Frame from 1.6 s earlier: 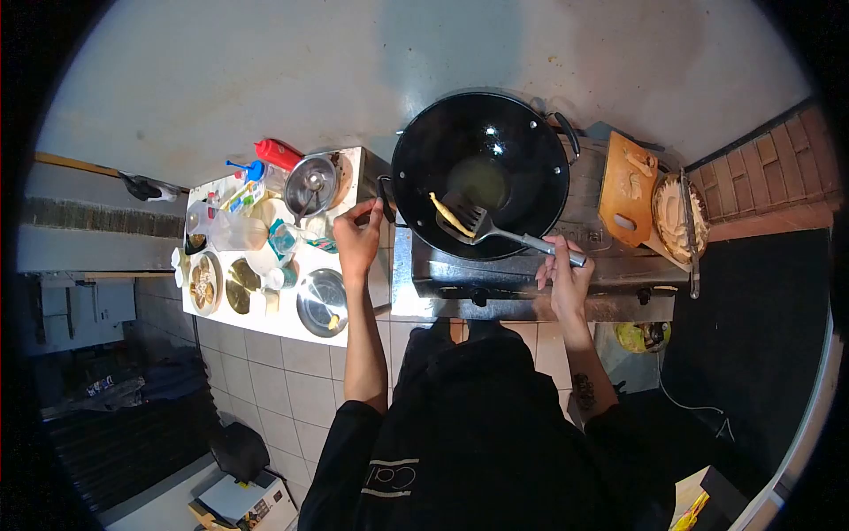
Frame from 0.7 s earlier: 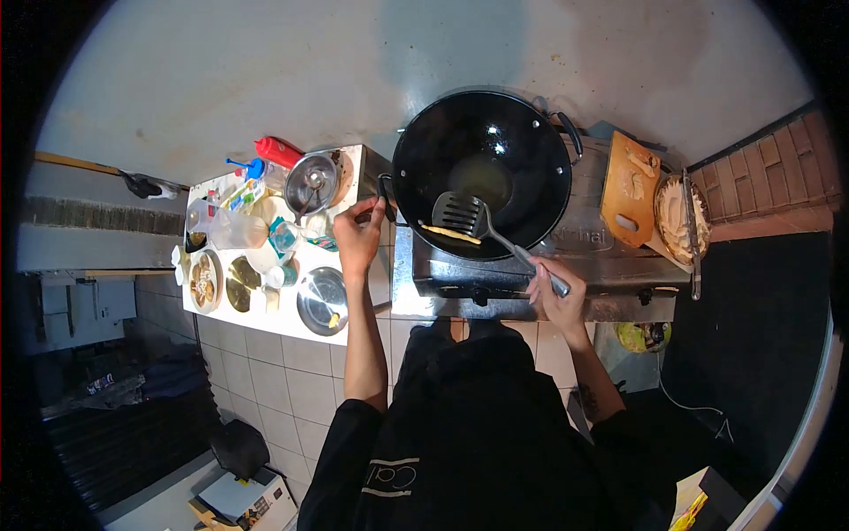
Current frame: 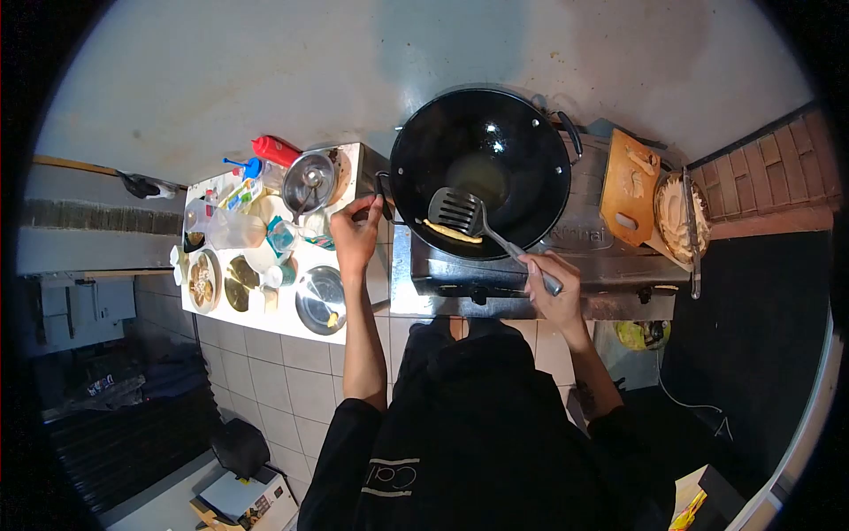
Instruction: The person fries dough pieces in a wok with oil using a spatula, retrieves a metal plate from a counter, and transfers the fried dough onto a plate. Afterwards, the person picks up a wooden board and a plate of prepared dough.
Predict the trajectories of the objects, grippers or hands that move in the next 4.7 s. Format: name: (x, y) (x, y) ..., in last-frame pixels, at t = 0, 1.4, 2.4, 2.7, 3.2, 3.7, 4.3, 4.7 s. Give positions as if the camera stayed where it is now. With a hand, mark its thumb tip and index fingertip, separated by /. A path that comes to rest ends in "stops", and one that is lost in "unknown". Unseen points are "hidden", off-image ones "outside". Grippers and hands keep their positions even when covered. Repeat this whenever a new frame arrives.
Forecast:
grey slotted spatula: (490, 234) (487, 219) (486, 214) (487, 208) (513, 194) (513, 201) (504, 172) (500, 163)
long fried dough strip: (452, 232) (442, 226) (455, 198) (474, 167) (475, 171) (475, 170) (465, 145) (460, 136)
right hand: (532, 262)/(525, 256) (526, 197)/(515, 215) (526, 199)/(515, 211) (522, 213)/(516, 213) (554, 188)/(543, 196) (547, 174)/(541, 201) (530, 153)/(528, 173) (524, 149)/(521, 163)

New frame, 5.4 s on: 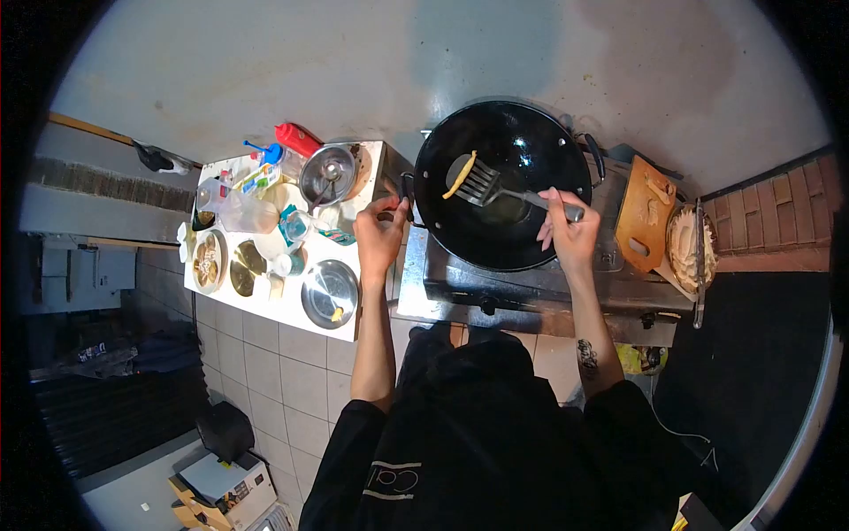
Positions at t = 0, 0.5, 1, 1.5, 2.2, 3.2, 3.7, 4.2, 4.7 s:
grey slotted spatula: (511, 194) (519, 231) (515, 244) (516, 247) stops
long fried dough strip: (462, 175) (473, 208) (488, 223) stops
right hand: (552, 188)/(540, 196) (559, 247)/(549, 244) (554, 275)/(547, 266) (553, 282)/(549, 271) (552, 287)/(548, 277) (546, 295)/(544, 282) stops

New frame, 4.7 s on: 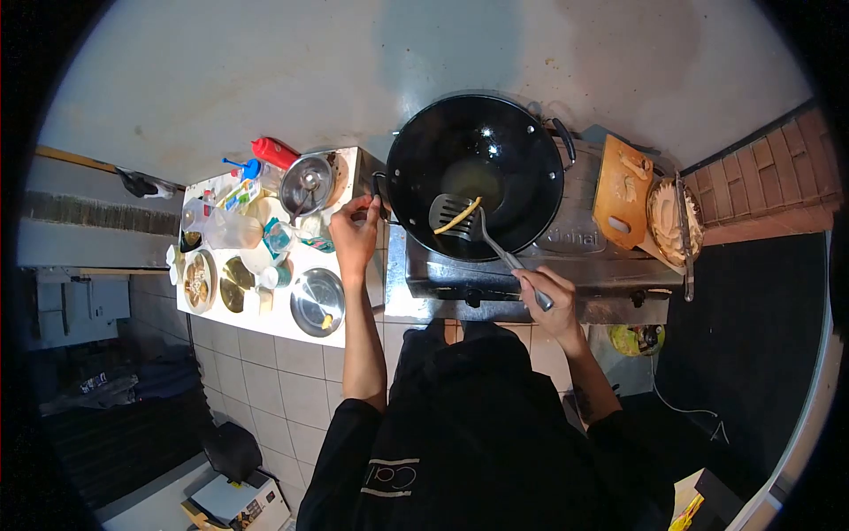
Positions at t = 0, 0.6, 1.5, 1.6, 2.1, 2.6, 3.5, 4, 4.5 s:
grey slotted spatula: (487, 239) (491, 235) (497, 234) (496, 235) (496, 234) (506, 229) (372, 303) (322, 308) (343, 298)
long fried dough strip: (459, 218) (460, 219) (471, 219) (469, 219) (470, 218) (477, 217) (358, 279) (331, 294) (318, 301)
left hand: (376, 196)/(369, 196) (376, 197)/(370, 196) (377, 197)/(370, 197) (377, 198)/(371, 197) (377, 197)/(370, 196) (376, 198)/(369, 195) (275, 295)/(278, 293) (260, 325)/(262, 323) (255, 315)/(258, 311)
right hand: (522, 280)/(518, 267) (532, 259)/(523, 253) (539, 253)/(530, 250) (538, 253)/(529, 250) (539, 252)/(528, 250) (554, 238)/(541, 238) (389, 303)/(383, 307) (317, 313)/(319, 309) (352, 302)/(352, 304)

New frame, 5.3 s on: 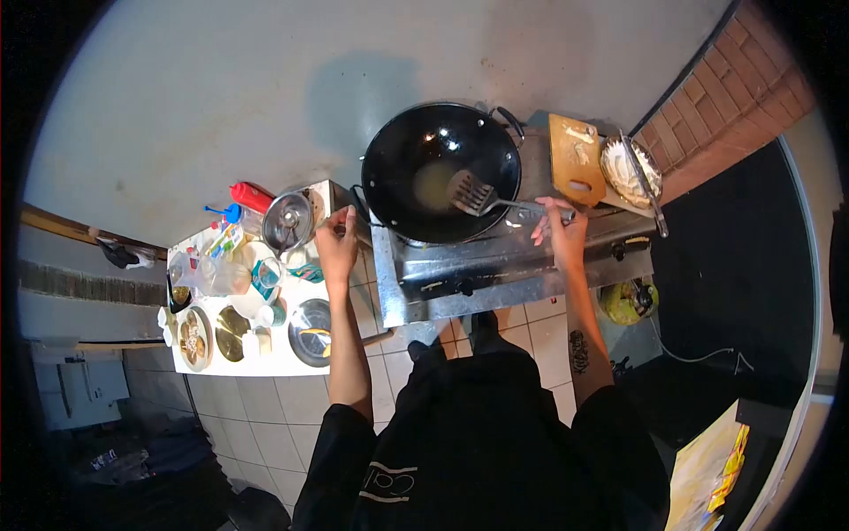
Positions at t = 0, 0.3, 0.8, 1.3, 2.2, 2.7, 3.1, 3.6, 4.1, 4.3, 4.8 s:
wooden cutting board: (576, 159) (576, 159) (576, 159) (576, 159) (576, 159) (576, 159) (575, 161) (579, 161) (582, 161) (586, 177) (556, 275)
gold plate of floured raw dough strips: (631, 171) (631, 171) (631, 171) (631, 171) (631, 171) (631, 171) (631, 171) (628, 173) (651, 179) (663, 180) (647, 213)
long kitchen knife: (645, 183) (645, 183) (645, 183) (645, 183) (637, 178) (648, 184) (662, 178) (665, 178) (698, 195) (716, 196) (711, 220)
left hand: (353, 205)/(348, 205) (353, 200)/(347, 203) (356, 201)/(348, 198) (429, 198)/(423, 189) (571, 188)/(545, 180) (565, 190)/(546, 183) (573, 189)/(558, 194) (579, 185)/(560, 182) (576, 180)/(563, 176) (577, 199)/(565, 193) (523, 305)/(520, 288)
right hand: (549, 197)/(539, 198) (529, 202)/(525, 199) (589, 198)/(588, 184) (621, 196)/(624, 190) (648, 212)/(654, 206) (653, 221)/(655, 219) (657, 195)/(656, 207) (654, 192)/(654, 192) (674, 206)/(672, 204) (690, 209)/(688, 204) (677, 243)/(676, 237)

